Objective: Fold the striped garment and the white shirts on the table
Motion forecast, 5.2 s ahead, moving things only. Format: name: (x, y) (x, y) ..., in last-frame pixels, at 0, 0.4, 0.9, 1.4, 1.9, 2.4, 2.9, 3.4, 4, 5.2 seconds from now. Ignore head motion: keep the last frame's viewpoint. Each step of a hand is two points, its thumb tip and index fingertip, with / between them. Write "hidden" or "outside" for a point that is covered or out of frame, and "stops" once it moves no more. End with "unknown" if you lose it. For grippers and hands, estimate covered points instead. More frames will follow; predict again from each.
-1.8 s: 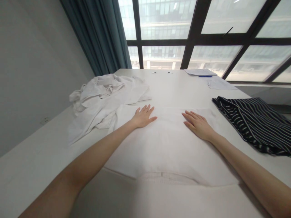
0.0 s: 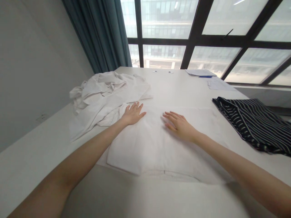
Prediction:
left hand: (145, 112)/(142, 104) (147, 116)/(149, 110) (159, 142)/(162, 126) (150, 155)/(155, 133) (148, 158)/(152, 135) unknown

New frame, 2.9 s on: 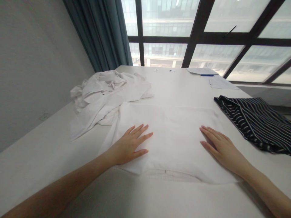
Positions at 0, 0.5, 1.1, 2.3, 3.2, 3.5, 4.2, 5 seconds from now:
left hand: (147, 150)/(152, 135) (147, 149)/(152, 135) (149, 172)/(163, 164) (135, 189)/(153, 171) (164, 121)/(163, 110) (143, 114)/(143, 106) (137, 112)/(136, 104) (137, 112)/(136, 105)

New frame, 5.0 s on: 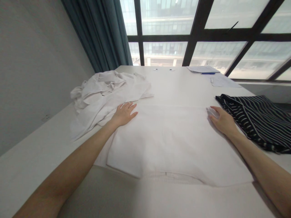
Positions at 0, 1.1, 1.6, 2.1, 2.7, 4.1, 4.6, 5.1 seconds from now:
left hand: (136, 112)/(136, 105) (136, 112)/(136, 105) (136, 111)/(136, 105) (136, 112)/(136, 105) (170, 115)/(171, 107) (155, 116)/(153, 106) (154, 115)/(153, 106) (164, 129)/(164, 117)
right hand: (210, 115)/(210, 107) (214, 113)/(211, 103) (204, 114)/(204, 109) (203, 114)/(203, 109) (204, 115)/(203, 109) (169, 124)/(166, 115) (169, 168)/(156, 157) (178, 135)/(173, 124)

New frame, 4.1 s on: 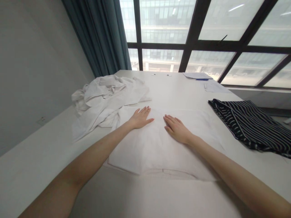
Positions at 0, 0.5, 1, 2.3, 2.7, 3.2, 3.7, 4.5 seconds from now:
white shirt: (166, 142) (166, 142) (166, 142) (176, 143) (187, 152) (163, 154) (170, 140) (171, 130)
left hand: (153, 119)/(151, 109) (152, 118)/(151, 110) (162, 131)/(161, 119) (138, 150)/(145, 136) (149, 136)/(156, 131) (138, 124)/(145, 124) (138, 120)/(141, 122) (147, 129)/(143, 130)
right hand: (166, 126)/(164, 118) (166, 165)/(154, 155) (174, 136)/(170, 126) (221, 131)/(222, 136) (234, 112)/(230, 110) (162, 156)/(151, 146) (180, 140)/(178, 137) (202, 132)/(196, 127)

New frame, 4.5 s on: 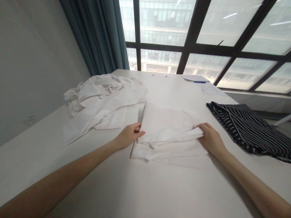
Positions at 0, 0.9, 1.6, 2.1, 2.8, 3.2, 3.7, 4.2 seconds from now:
left hand: (146, 132)/(142, 133) (143, 130)/(145, 123) (143, 130)/(145, 127) (142, 134)/(147, 129) (142, 137)/(146, 136) (139, 133)/(146, 135) (149, 151)/(153, 150) (153, 157)/(149, 155)
right hand: (202, 135)/(195, 130) (199, 138)/(195, 137) (202, 150)/(200, 155) (202, 138)/(198, 140) (201, 142)/(198, 142) (197, 144)/(201, 148) (187, 156)/(186, 159) (188, 165)/(193, 168)

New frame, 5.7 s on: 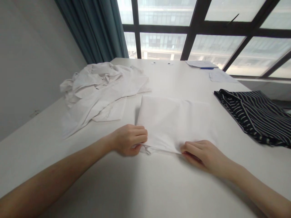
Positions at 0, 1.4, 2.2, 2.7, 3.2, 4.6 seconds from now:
white shirt: (175, 125) (174, 120) (175, 121) (176, 121) (175, 122) (174, 132)
left hand: (139, 143)/(139, 146) (149, 139)/(146, 144) (150, 145)/(161, 145) (149, 146)/(162, 148) (149, 145)/(162, 148) (145, 145)/(161, 152)
right hand: (183, 155)/(184, 158) (187, 142)/(188, 148) (209, 119)/(209, 116) (204, 123)/(205, 120) (187, 137)/(180, 124) (189, 153)/(179, 138)

